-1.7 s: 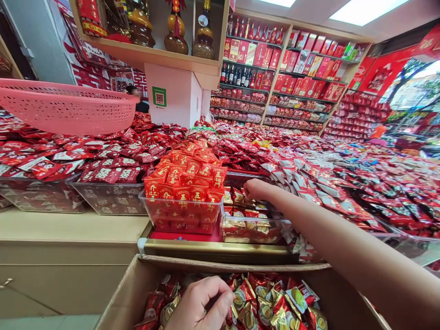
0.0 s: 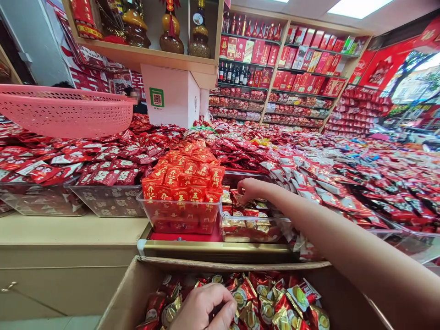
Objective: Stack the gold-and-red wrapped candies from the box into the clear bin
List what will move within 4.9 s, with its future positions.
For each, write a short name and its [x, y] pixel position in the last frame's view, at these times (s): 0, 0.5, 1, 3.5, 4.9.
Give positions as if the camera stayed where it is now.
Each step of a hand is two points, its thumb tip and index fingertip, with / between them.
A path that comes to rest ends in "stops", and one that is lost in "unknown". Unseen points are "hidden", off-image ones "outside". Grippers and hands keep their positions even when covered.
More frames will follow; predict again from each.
left hand: [233, 305]/[234, 319] [232, 305]/[234, 320] [233, 309]/[235, 321] [233, 325]/[240, 328] [246, 198]/[244, 192]
right hand: [243, 204]/[240, 193] [247, 214]/[238, 193] [236, 198]/[238, 193] [242, 206]/[242, 195] unknown

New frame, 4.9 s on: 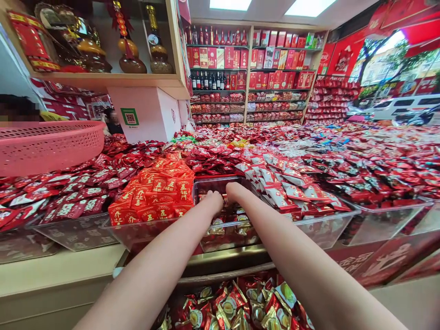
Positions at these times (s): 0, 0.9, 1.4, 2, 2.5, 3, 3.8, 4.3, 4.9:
left hand: [224, 206]/[223, 200] [225, 208]/[224, 200] [226, 208]/[224, 201] [229, 207]/[228, 197] [241, 208]/[239, 188] [243, 203]/[241, 196] [244, 204]/[242, 197] [241, 204]/[240, 199] [247, 193]/[244, 192]

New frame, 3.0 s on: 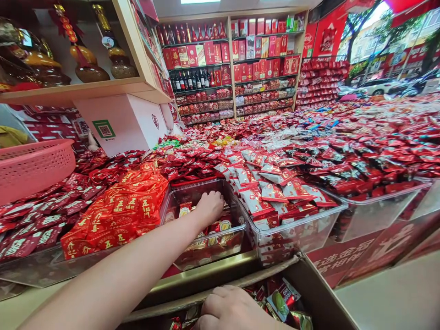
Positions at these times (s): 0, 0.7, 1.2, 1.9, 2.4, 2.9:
left hand: [225, 209]/[223, 202] [225, 210]/[224, 202] [223, 211]/[222, 205] [225, 199]/[223, 197] outside outside
right hand: outside/[207, 328] outside outside outside outside outside

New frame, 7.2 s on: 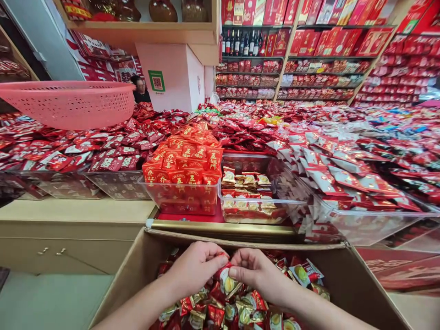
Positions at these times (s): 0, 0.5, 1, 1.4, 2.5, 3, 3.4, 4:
gold-and-red wrapped candy: [228, 280] [228, 267] [233, 255] [228, 259] hidden hidden hidden hidden
left hand: [230, 259]/[231, 268] [229, 245]/[234, 249] [229, 236]/[231, 237] [226, 235]/[227, 235] [229, 265]/[237, 261] [229, 295]/[241, 293] [225, 318]/[233, 305] [246, 309]/[246, 267]
right hand: [228, 273]/[233, 271] [231, 273]/[235, 264] [241, 276]/[240, 242] [240, 286]/[232, 258] [258, 173]/[257, 176] [259, 165]/[257, 169] [259, 308]/[251, 297] [252, 278]/[253, 269]

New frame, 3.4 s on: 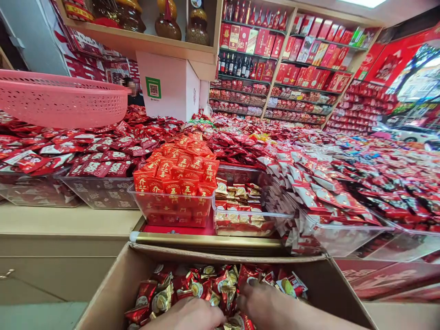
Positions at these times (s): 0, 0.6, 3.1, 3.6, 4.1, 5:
left hand: outside/[223, 328] outside/[239, 284] unknown
right hand: [251, 329]/[243, 318] [246, 295]/[245, 285] [242, 223]/[241, 222] outside/[251, 320] [265, 320]/[257, 322] [245, 293]/[252, 304]

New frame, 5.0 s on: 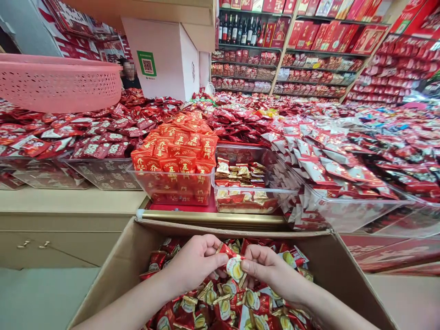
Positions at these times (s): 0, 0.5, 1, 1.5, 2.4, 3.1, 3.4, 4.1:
gold-and-red wrapped candy: [234, 264] [257, 252] [253, 171] hidden hidden hidden hidden hidden
left hand: [232, 255]/[229, 258] [230, 246]/[233, 259] [228, 262]/[230, 267] [227, 269]/[229, 275] [224, 277]/[231, 278] [223, 281]/[232, 281] [223, 285]/[232, 284] [221, 289]/[230, 286]
right hand: [241, 261]/[249, 270] [265, 260]/[261, 257] [261, 187]/[256, 183] [257, 199]/[254, 193] [259, 190]/[253, 196] [246, 189]/[241, 189] [246, 187]/[238, 187] [250, 198]/[248, 197]

